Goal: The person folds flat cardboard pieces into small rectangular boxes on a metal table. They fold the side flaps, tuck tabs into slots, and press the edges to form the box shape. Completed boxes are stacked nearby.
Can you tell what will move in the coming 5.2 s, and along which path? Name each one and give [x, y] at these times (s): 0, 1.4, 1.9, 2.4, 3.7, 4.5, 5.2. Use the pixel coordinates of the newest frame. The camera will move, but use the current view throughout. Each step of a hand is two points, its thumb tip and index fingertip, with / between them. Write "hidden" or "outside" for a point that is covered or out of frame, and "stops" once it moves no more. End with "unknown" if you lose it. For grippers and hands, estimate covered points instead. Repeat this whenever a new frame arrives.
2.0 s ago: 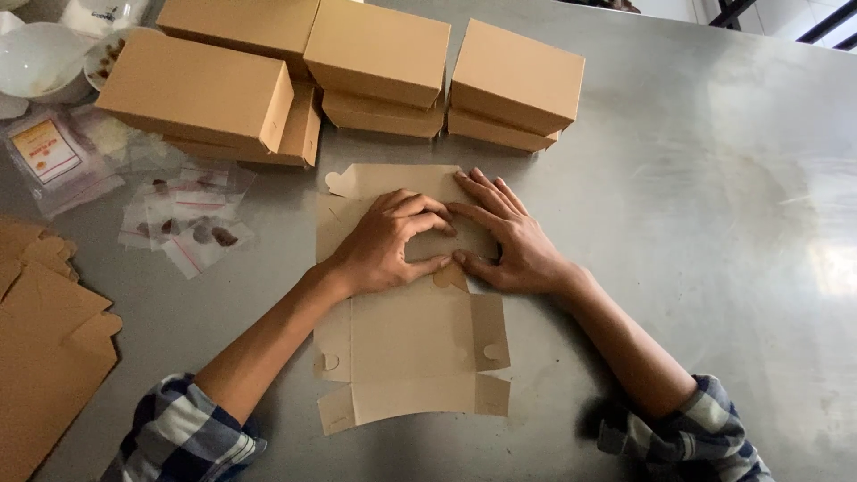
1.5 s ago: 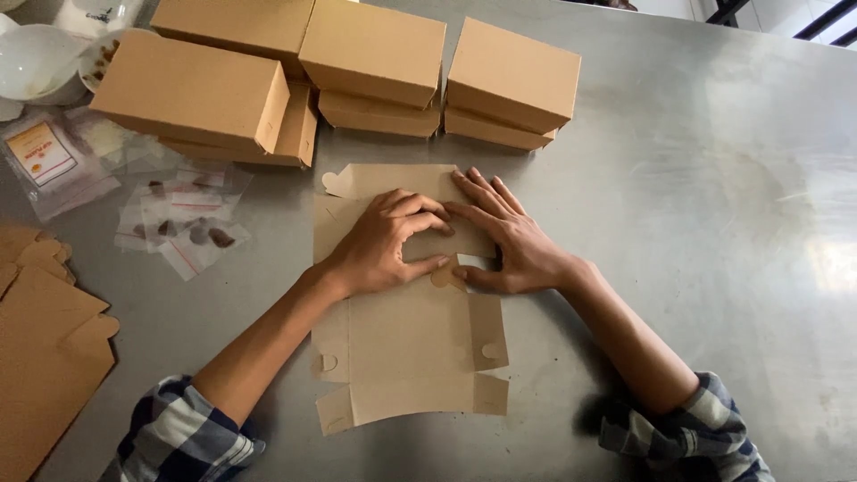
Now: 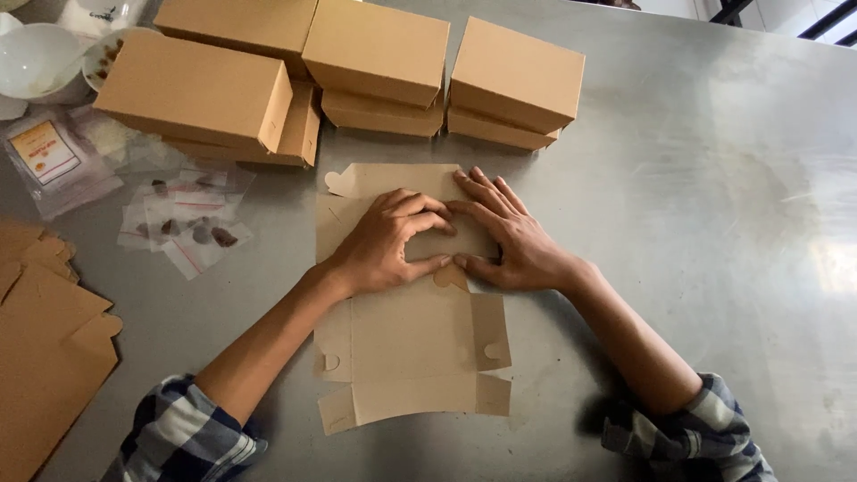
left hand: [451, 264]/[448, 234] [324, 249]/[381, 216] [349, 261]/[387, 215] [345, 257]/[387, 212] [347, 272]/[376, 210] [353, 251]/[372, 204] [352, 276]/[376, 210]
right hand: [458, 265]/[444, 208] [441, 257]/[435, 204] [316, 282]/[322, 248] [366, 286]/[347, 251] [367, 295]/[356, 248] [371, 289]/[373, 274] [372, 285]/[370, 270]

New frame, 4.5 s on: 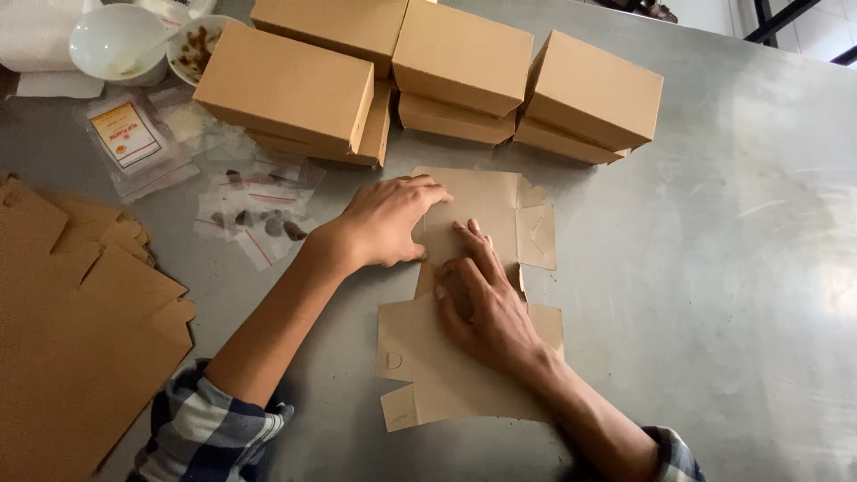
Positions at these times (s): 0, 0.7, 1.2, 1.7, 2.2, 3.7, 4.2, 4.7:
left hand: [419, 253]/[438, 208] [418, 278]/[442, 214] [416, 286]/[443, 215] [420, 256]/[439, 211] stops

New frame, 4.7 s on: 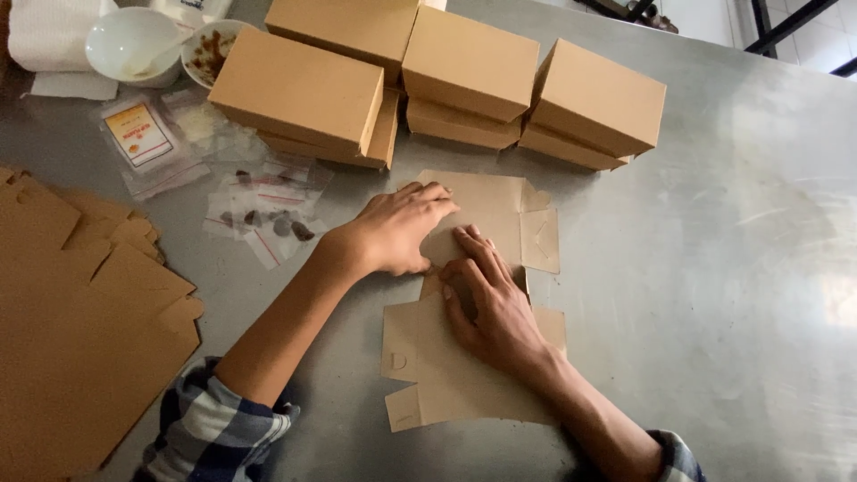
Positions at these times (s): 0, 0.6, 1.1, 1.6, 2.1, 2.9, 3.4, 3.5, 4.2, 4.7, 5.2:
left hand: [427, 262]/[448, 215] [424, 263]/[445, 219] [428, 256]/[447, 216] [428, 253]/[445, 219] [419, 277]/[443, 223] [411, 285]/[449, 211] [404, 252]/[449, 213] [395, 253]/[449, 214] [385, 258]/[453, 207] [419, 266]/[447, 221] [419, 273]/[413, 207]
right hand: [444, 291]/[443, 276] [445, 291]/[444, 277] [447, 291]/[445, 276] [445, 291]/[444, 276] [447, 292]/[444, 277] [445, 290]/[443, 275] [447, 291]/[445, 276] [446, 290]/[445, 275] [449, 292]/[448, 277] [521, 273]/[502, 253] [557, 248]/[561, 228]

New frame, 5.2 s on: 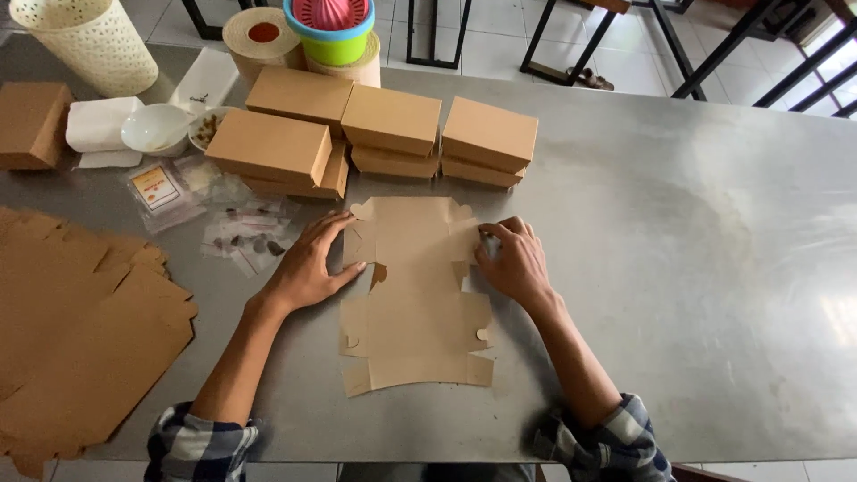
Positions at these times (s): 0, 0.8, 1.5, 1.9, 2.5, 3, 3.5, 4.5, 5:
flat die-cut brown cardboard box blank: [416, 291] [413, 287] [443, 262] [415, 293] [415, 295] [415, 297] stops
left hand: [363, 268]/[356, 220] [366, 275]/[362, 261] [374, 269]/[373, 267] [340, 277]/[354, 294] [406, 329]/[409, 288] [404, 329]/[406, 293] [408, 324]/[409, 296] [409, 311]/[409, 295] [408, 310]/[410, 293]
right hand: [478, 245]/[482, 231] [457, 267]/[473, 273] [497, 242]/[485, 217] [477, 278]/[469, 271] [471, 295]/[459, 285] [473, 294]/[456, 285] [476, 300]/[457, 288] [466, 320]/[450, 269] [466, 339]/[440, 269]

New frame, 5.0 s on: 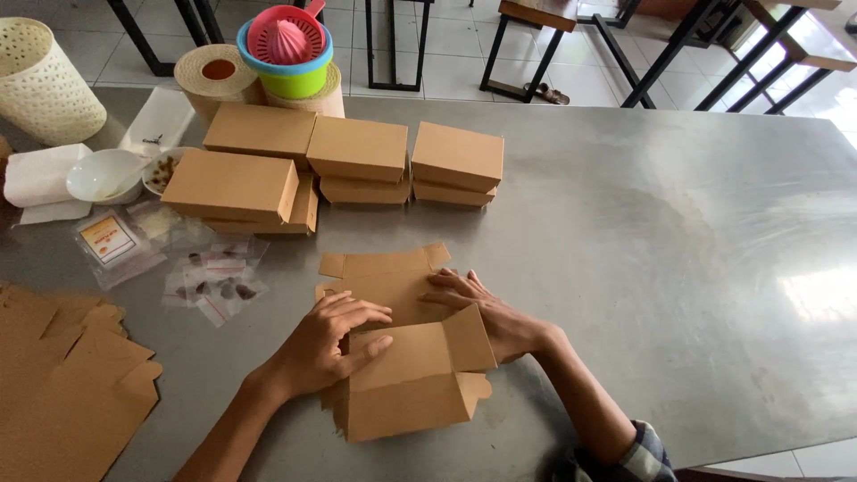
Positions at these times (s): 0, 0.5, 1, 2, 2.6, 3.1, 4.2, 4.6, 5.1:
flat die-cut brown cardboard box blank: [398, 335] [398, 338] [399, 351] stops
left hand: [391, 344]/[392, 325] [392, 355]/[394, 334] [391, 361]/[395, 344] [392, 367]/[426, 334] [393, 368]/[427, 334] [395, 368]/[426, 336] [400, 375]/[428, 332] [398, 370]/[429, 331] [395, 369]/[430, 330]
right hand: [454, 367]/[420, 296] [455, 359]/[422, 307] [447, 321]/[441, 314] [462, 349]/[442, 304] [447, 364]/[436, 325] [442, 350]/[436, 324] [439, 355]/[424, 283] [438, 337]/[426, 284] [441, 332]/[428, 283]

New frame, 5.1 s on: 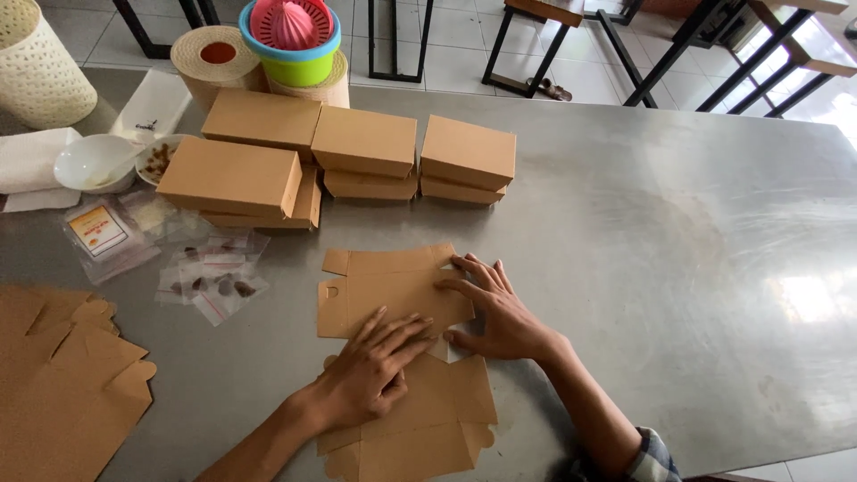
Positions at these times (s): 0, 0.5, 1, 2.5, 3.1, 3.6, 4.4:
right hand: [448, 336]/[436, 284] [444, 363]/[433, 283] [450, 344]/[434, 282] [439, 364]/[433, 282] [446, 332]/[435, 286] [444, 335]/[436, 282] [446, 358]/[438, 279]

